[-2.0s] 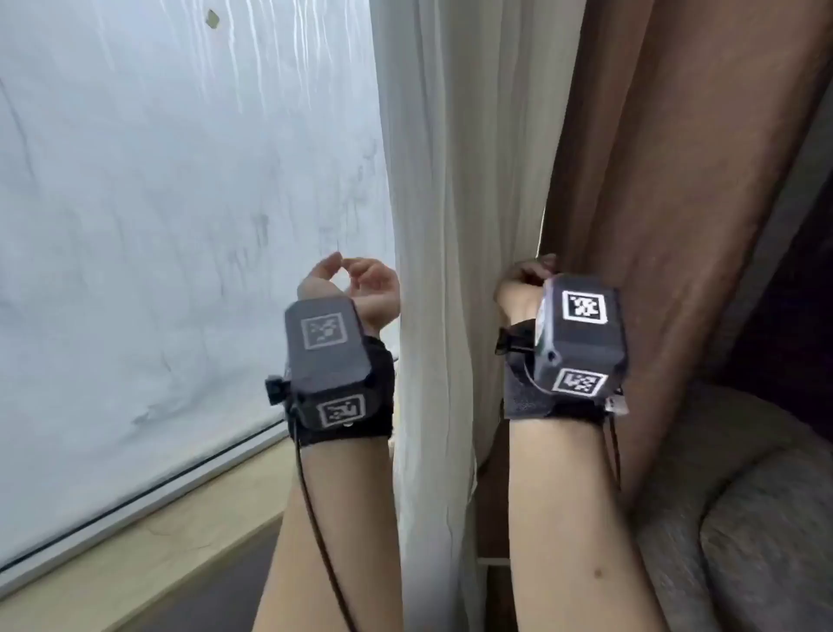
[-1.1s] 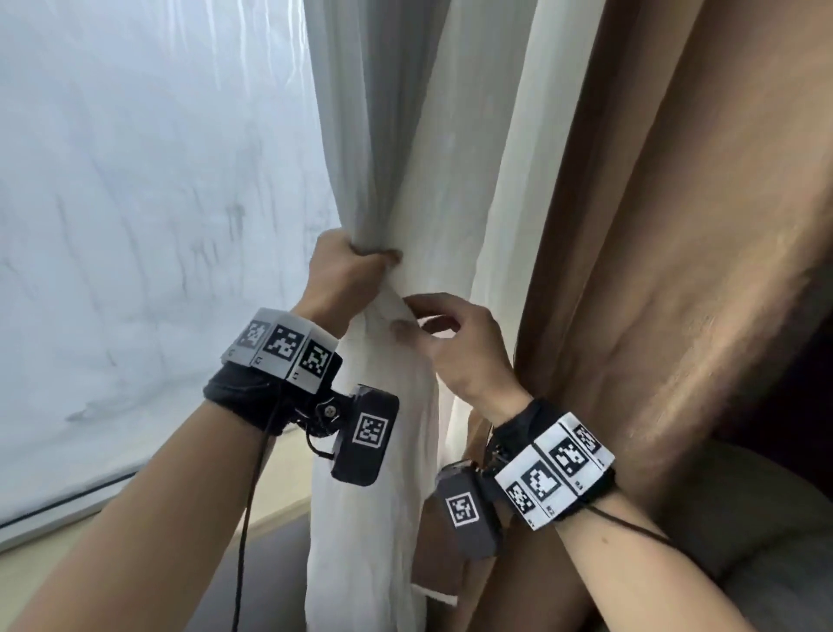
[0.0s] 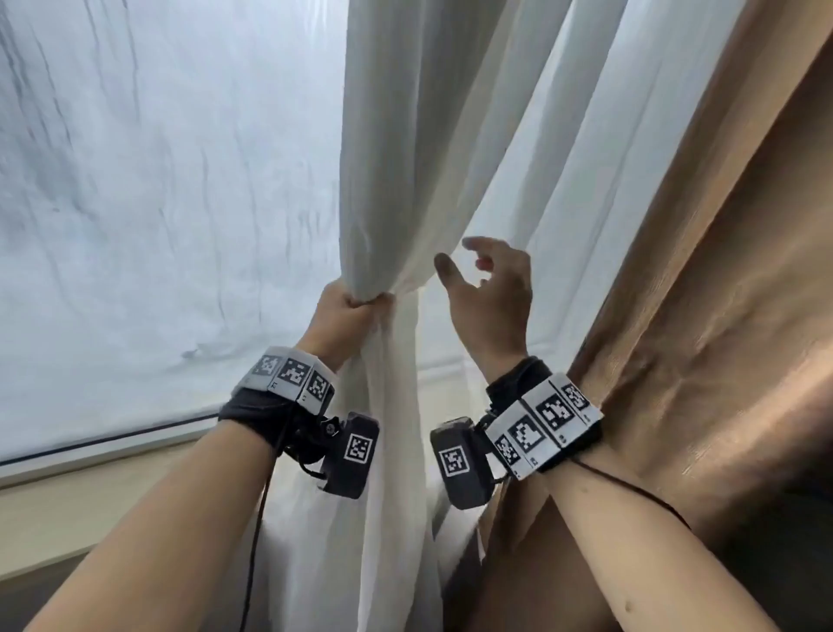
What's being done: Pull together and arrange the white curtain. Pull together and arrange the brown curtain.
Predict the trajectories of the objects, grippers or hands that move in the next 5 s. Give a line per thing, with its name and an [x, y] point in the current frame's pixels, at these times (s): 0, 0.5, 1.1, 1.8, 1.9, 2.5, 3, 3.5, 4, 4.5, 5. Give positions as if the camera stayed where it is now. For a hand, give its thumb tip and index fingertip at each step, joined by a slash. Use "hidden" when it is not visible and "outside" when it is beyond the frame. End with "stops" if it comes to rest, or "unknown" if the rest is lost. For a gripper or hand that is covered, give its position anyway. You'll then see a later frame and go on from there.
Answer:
white sheer curtain: [397, 248] [371, 243] [371, 253] [405, 248] [405, 250] [402, 264] [433, 285] [484, 271] [546, 294] [625, 335] [630, 345]
brown curtain: [703, 326] [703, 326] [703, 326] [703, 326] [703, 326] [703, 326] [703, 326] [711, 284] [758, 303] outside outside
left hand: [387, 299]/[390, 304] [375, 292]/[337, 302] [361, 295]/[358, 309] [394, 357]/[372, 297] [386, 325]/[358, 262] [420, 325]/[411, 319] [442, 341]/[436, 326] [482, 339]/[477, 319] [545, 350]/[548, 348] [664, 405]/[656, 381] [653, 392]/[648, 384]
right hand: [438, 254]/[462, 244] [439, 211]/[477, 209] [502, 256]/[566, 289] [366, 283]/[369, 280] [364, 283]/[365, 281] [476, 264]/[484, 279] [592, 309]/[662, 306] [620, 304]/[754, 286] [686, 367]/[708, 362] [691, 400]/[671, 399] [689, 410]/[704, 392]

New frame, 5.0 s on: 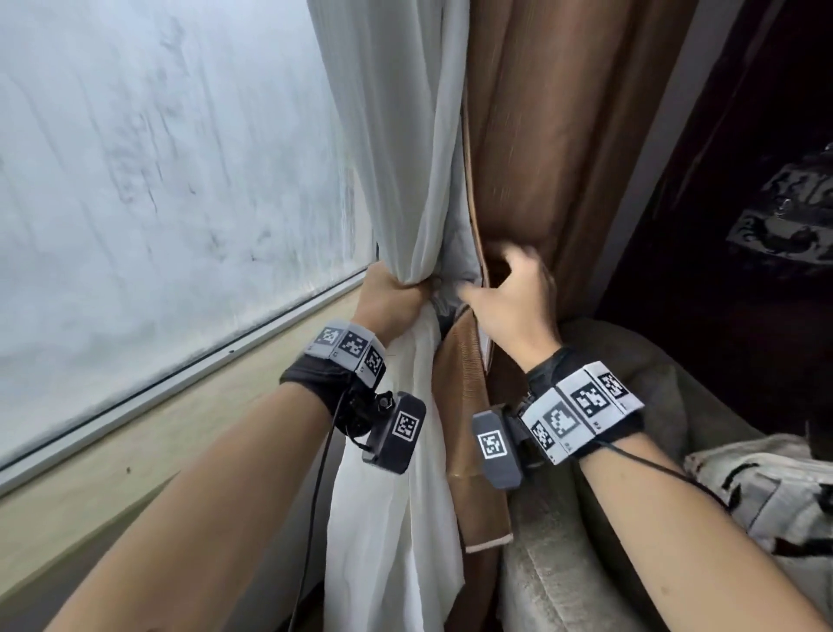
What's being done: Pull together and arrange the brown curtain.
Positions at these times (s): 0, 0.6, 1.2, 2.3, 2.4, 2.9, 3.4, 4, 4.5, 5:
white sheer curtain: [406, 241] [400, 242] [378, 225] [332, 181] [328, 177] [307, 179] [312, 187] [266, 181] [261, 173] [275, 170]
brown curtain: [540, 222] [543, 240] [504, 228] [466, 192] [462, 197] [452, 211] [459, 218] [443, 207] [432, 210] [448, 210]
left hand: [436, 277]/[431, 271] [438, 279]/[417, 265] [408, 269]/[408, 265] [380, 252]/[376, 240] [377, 256]/[374, 241] [345, 259]/[352, 246] [403, 278]/[394, 250] [334, 260]/[324, 232] [339, 272]/[340, 254] [363, 276]/[355, 251]
right hand: [459, 281]/[467, 262] [465, 382]/[493, 376] [418, 300]/[445, 291] [396, 288]/[401, 267] [430, 268]/[449, 253] [427, 255]/[442, 245] [373, 301]/[372, 290] [431, 252]/[482, 240] [370, 239]/[374, 241] [405, 268]/[412, 275]

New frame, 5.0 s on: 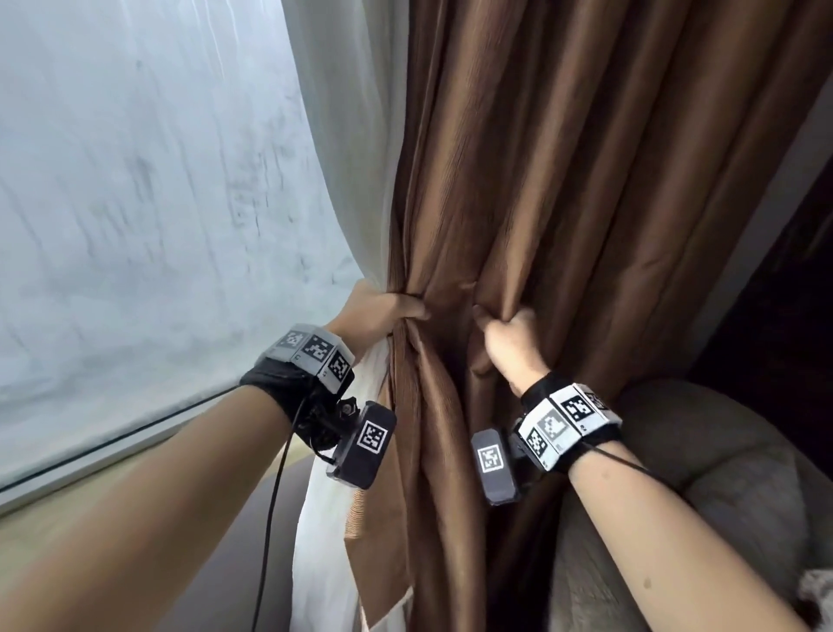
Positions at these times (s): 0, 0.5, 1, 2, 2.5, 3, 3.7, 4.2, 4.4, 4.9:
white sheer curtain: [362, 208] [375, 211] [319, 206] [385, 220] [343, 216] [345, 219] [279, 208] [319, 217] [320, 216] [367, 224]
brown curtain: [527, 261] [531, 264] [500, 259] [525, 272] [518, 272] [509, 273] [459, 267] [490, 275] [493, 275] [516, 288]
left hand: [432, 314]/[426, 288] [458, 316]/[449, 272] [398, 299]/[391, 267] [447, 348]/[445, 313] [420, 335]/[420, 312] [427, 320]/[417, 287] [372, 324]/[376, 300] [402, 324]/[403, 310] [403, 321]/[398, 292] [460, 348]/[442, 308]
right hand: [474, 307]/[481, 315] [419, 344]/[419, 319] [460, 283]/[545, 283] [461, 348]/[463, 361] [476, 342]/[485, 335] [399, 372]/[394, 347] [451, 288]/[451, 292] [426, 319]/[431, 312] [437, 321]/[446, 320] [398, 362]/[394, 327]

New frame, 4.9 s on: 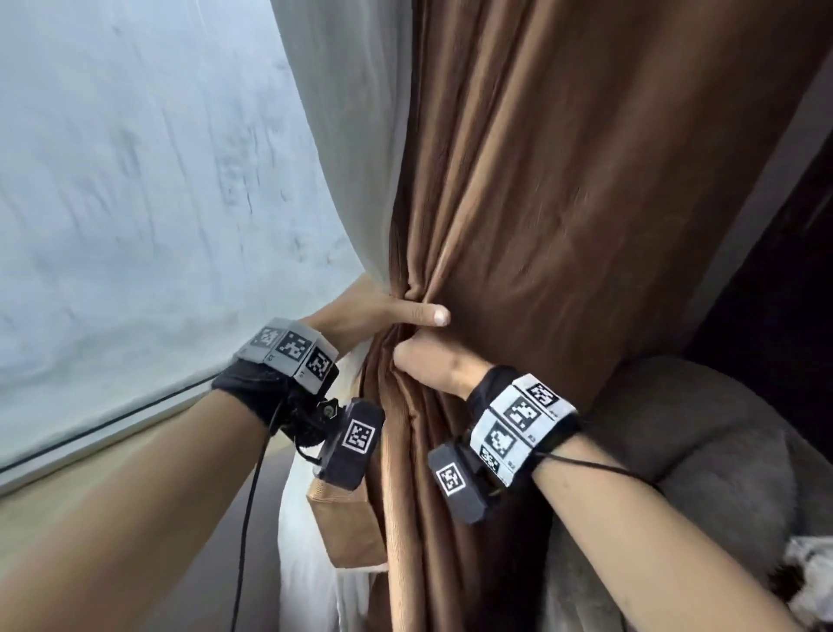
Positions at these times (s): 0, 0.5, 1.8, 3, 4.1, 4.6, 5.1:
white sheer curtain: [362, 195] [331, 195] [320, 188] [348, 197] [326, 164] [299, 147] [330, 169]
brown curtain: [514, 261] [504, 262] [495, 248] [507, 261] [501, 247] [483, 229] [486, 234]
left hand: [458, 321]/[439, 283] [411, 296]/[422, 277] [413, 303]/[409, 265] [419, 300]/[416, 261] [397, 272]/[350, 256] [369, 264]/[342, 246] [408, 272]/[360, 245]
right hand: [395, 338]/[391, 304] [433, 348]/[424, 318] [493, 295]/[493, 302] [420, 341]/[437, 327] [365, 358]/[372, 315] [468, 248]/[518, 261] [447, 263]/[453, 276]

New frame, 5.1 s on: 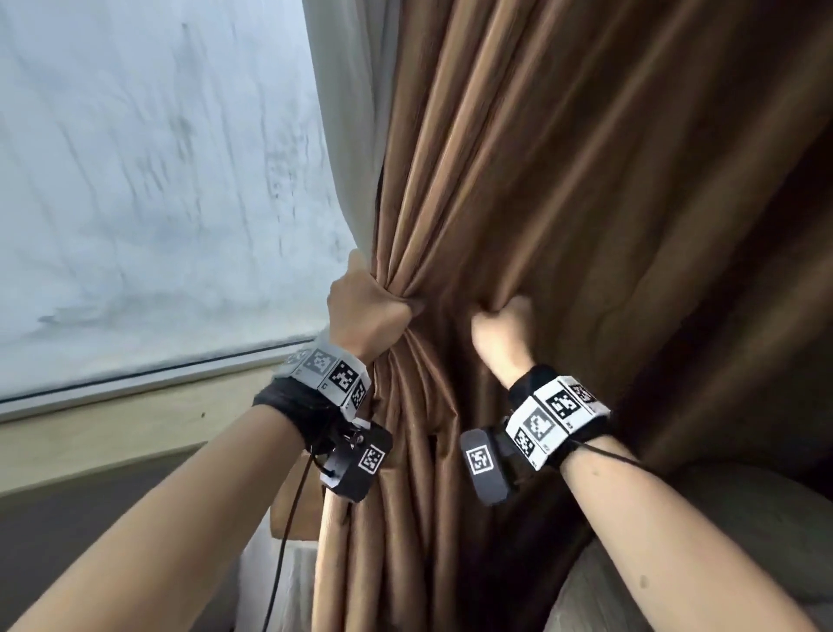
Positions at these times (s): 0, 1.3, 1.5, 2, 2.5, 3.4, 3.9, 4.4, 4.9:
white sheer curtain: [355, 176] [349, 178] [348, 182] [348, 178] [356, 180] [347, 180] [390, 178] [365, 177] [335, 165]
brown curtain: [521, 274] [544, 277] [550, 283] [546, 285] [538, 295] [539, 294] [567, 297] [556, 294] [543, 291]
left hand: [419, 299]/[378, 260] [428, 303]/[388, 273] [423, 302]/[386, 269] [430, 308]/[394, 274] [443, 350]/[442, 309] [439, 327]/[414, 282] [489, 318]/[424, 276] [453, 297]/[396, 275] [431, 327]/[417, 281]
right hand: [470, 297]/[474, 313] [491, 345]/[511, 315] [557, 325]/[625, 315] [531, 310]/[553, 314] [532, 339]/[534, 344] [483, 336]/[474, 319] [461, 357]/[463, 329] [456, 383]/[449, 328] [538, 321]/[566, 312]

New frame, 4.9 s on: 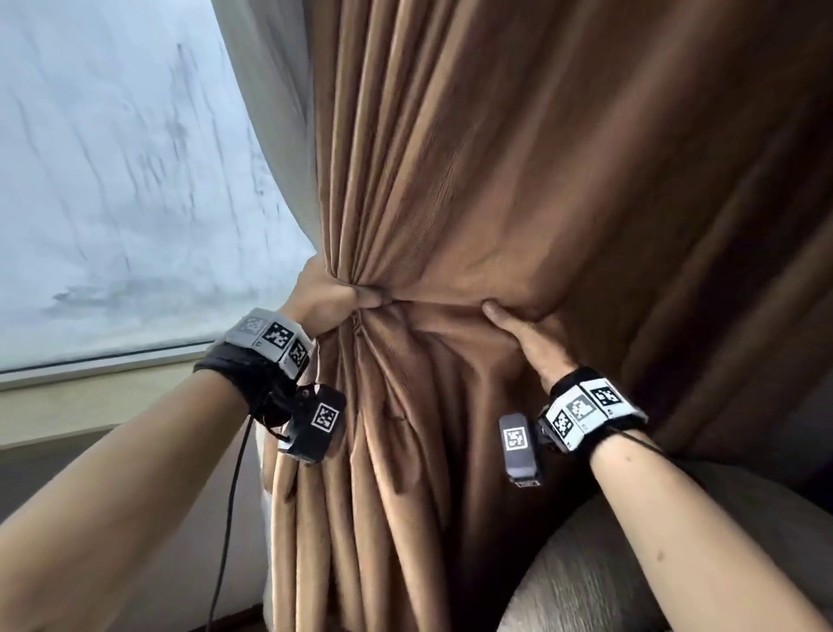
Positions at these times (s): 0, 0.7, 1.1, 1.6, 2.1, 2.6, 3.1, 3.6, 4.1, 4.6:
white sheer curtain: [292, 156] [308, 159] [310, 160] [323, 161] [300, 162] [271, 138] [274, 135] [281, 138] [289, 137] [293, 142]
brown curtain: [488, 274] [480, 273] [483, 271] [491, 275] [483, 274] [470, 267] [471, 265] [471, 266] [470, 252] [480, 250]
left hand: [381, 303]/[371, 262] [396, 308]/[383, 267] [397, 303]/[375, 261] [435, 307]/[385, 259] [389, 286]/[363, 258] [377, 294]/[364, 256] [380, 295]/[369, 252] [384, 295]/[371, 252] [389, 306]/[383, 259] [389, 285]/[371, 256]
right hand: [483, 301]/[520, 298] [484, 308]/[477, 289] [421, 340]/[431, 343] [364, 342]/[364, 327] [492, 300]/[505, 307] [562, 283]/[585, 312] [556, 284]/[553, 299] [480, 276]/[483, 271] [416, 287]/[408, 271] [444, 272]/[464, 272]

